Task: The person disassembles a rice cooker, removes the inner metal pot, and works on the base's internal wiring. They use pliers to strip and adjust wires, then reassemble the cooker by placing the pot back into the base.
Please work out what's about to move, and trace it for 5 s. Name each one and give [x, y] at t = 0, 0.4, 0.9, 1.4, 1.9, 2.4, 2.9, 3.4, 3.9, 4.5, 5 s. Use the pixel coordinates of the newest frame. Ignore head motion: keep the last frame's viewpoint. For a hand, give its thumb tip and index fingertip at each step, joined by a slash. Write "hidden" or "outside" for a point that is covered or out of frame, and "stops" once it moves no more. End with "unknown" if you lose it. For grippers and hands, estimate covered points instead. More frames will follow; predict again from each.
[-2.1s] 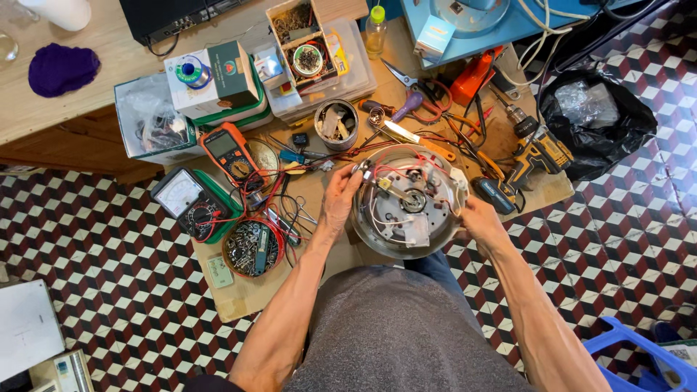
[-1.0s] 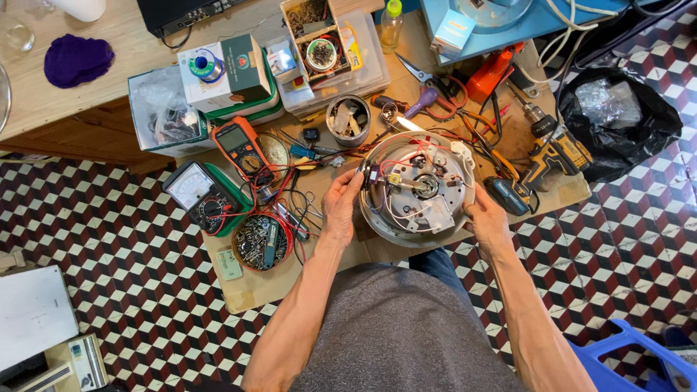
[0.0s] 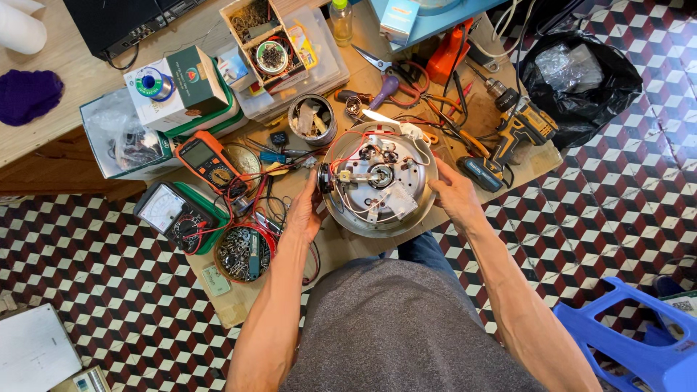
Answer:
white and red rice cooker with exposed wiring: [380, 181] [377, 181] [373, 180] [373, 181] [373, 181] [374, 181] [376, 179] [381, 155] [382, 146] [386, 149] [387, 151]
left hand: [311, 175]/[323, 176] [307, 177]/[319, 176] [305, 180]/[316, 182] [308, 181]/[319, 182] [303, 182]/[316, 181] [308, 184]/[316, 181] [310, 181]/[319, 181] [312, 153]/[317, 154] [313, 137]/[323, 147] [319, 134]/[332, 157] [322, 130]/[331, 149]
right hand: [431, 182]/[429, 156] [428, 181]/[427, 157] [424, 179]/[422, 156] [423, 178]/[422, 153] [423, 178]/[420, 154] [425, 178]/[422, 153] [427, 173]/[423, 152] [434, 133]/[424, 133] [435, 119]/[428, 117] [438, 118]/[427, 127] [436, 116]/[436, 129]

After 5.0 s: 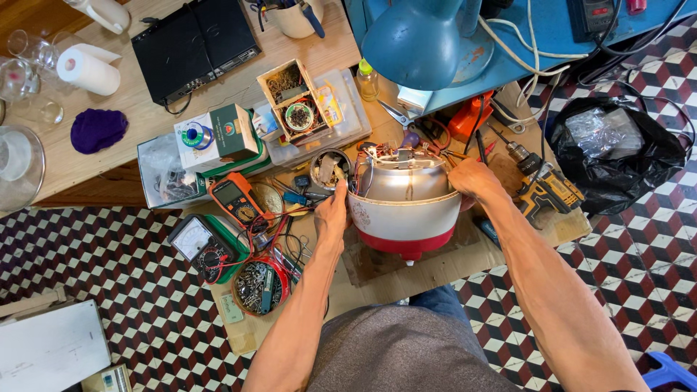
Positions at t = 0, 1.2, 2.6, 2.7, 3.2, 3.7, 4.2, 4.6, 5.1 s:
left hand: [342, 182]/[350, 198] [349, 182]/[344, 179] [393, 215]/[345, 170] [389, 211]/[345, 170] [383, 209]/[343, 171] [383, 209]/[342, 171] [380, 208]/[338, 175] [362, 191]/[347, 187] [368, 190]/[353, 188]
right hand: [457, 176]/[457, 188] [462, 178]/[453, 183] [398, 213]/[414, 185] [397, 214]/[416, 186] [391, 220]/[408, 187] stops

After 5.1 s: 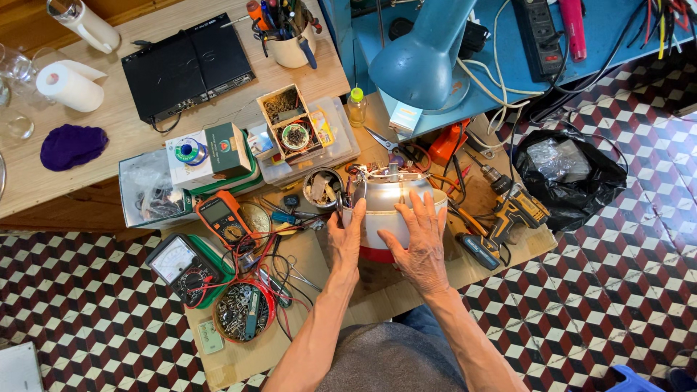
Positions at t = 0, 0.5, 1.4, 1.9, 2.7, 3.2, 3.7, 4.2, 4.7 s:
left hand: [362, 205]/[344, 207] [357, 208]/[350, 201] [359, 208]/[329, 202] [359, 213]/[332, 207] [355, 214]/[342, 202] [364, 225]/[331, 213] [361, 221]/[339, 208] stops
right hand: [382, 236]/[398, 206] [382, 237]/[396, 207] [380, 236]/[397, 206] [380, 241]/[397, 213] [380, 245]/[395, 217] [383, 256]/[400, 228] stops

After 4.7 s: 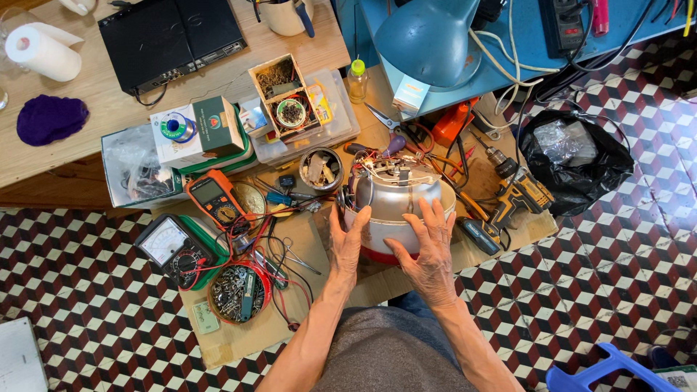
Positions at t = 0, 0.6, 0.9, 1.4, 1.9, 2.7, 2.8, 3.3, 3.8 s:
right hand: [387, 244]/[405, 217] [387, 244]/[403, 217] [389, 242]/[406, 214] [388, 240]/[406, 212] [387, 239]/[404, 211] [386, 249]/[401, 224] [386, 248]/[402, 223] [384, 232]/[401, 204] [382, 229]/[400, 200]

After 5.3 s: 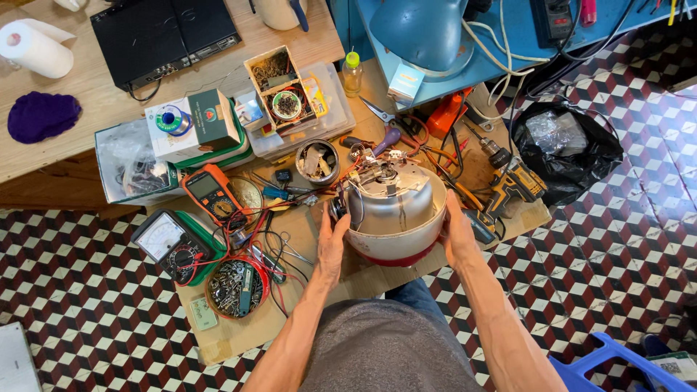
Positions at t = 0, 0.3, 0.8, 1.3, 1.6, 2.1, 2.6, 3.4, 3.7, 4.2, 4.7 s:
white and red rice cooker with exposed wiring: [392, 211] [385, 208] [379, 214] [384, 214] [384, 211] [399, 202] stops
orange-handled needle-nose pliers: [465, 195] [465, 195] [465, 195] [465, 195] [465, 195] [453, 178] [493, 154] [460, 162] [452, 164] stops
left hand: [345, 217]/[330, 198] [341, 225]/[322, 200] [340, 243]/[321, 204] [334, 227]/[325, 207] [326, 219]/[327, 220] [354, 212]/[343, 204] [359, 207]/[348, 203] [353, 212]/[345, 206] stops
right hand: [452, 194]/[433, 194] [450, 207]/[430, 200] [439, 209]/[421, 201] [441, 209]/[422, 201] [441, 185]/[418, 181] [450, 188]/[457, 183] [484, 159]/[484, 158] [476, 168]/[456, 160] [473, 164]/[450, 159] stops

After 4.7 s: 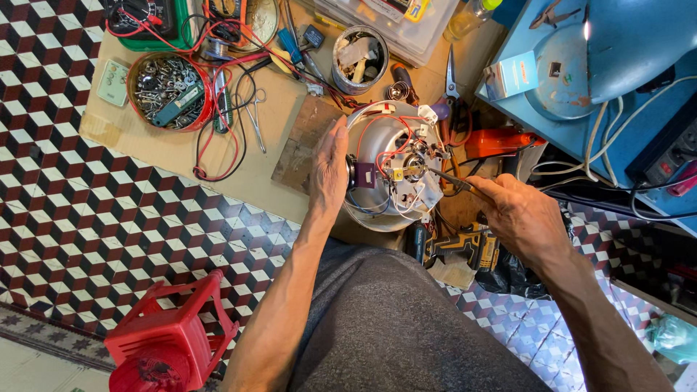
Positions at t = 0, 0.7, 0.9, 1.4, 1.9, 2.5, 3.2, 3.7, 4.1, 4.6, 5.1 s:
orange-handled needle-nose pliers: [467, 187] [469, 187] [469, 187] [468, 185] [469, 186] [470, 181] [469, 182] [468, 182] [487, 200] [489, 231] [482, 250]
left hand: [339, 131]/[344, 118] [342, 132]/[345, 120] [341, 133]/[346, 120] [341, 131]/[344, 119] [341, 132]/[344, 119] [340, 132]/[344, 119] [340, 133]/[343, 121] [338, 132]/[343, 120] [328, 139]/[331, 123] [487, 187]/[486, 153] [491, 198]/[486, 181]
right hand: [479, 203]/[470, 182] [482, 200]/[471, 181] [485, 199]/[472, 180] [479, 199]/[471, 179] [486, 200]/[472, 179] [481, 194]/[469, 177] [479, 193]/[470, 175] [479, 198]/[467, 179] [488, 210]/[486, 201] [480, 235]/[457, 231] [489, 243]/[456, 244]

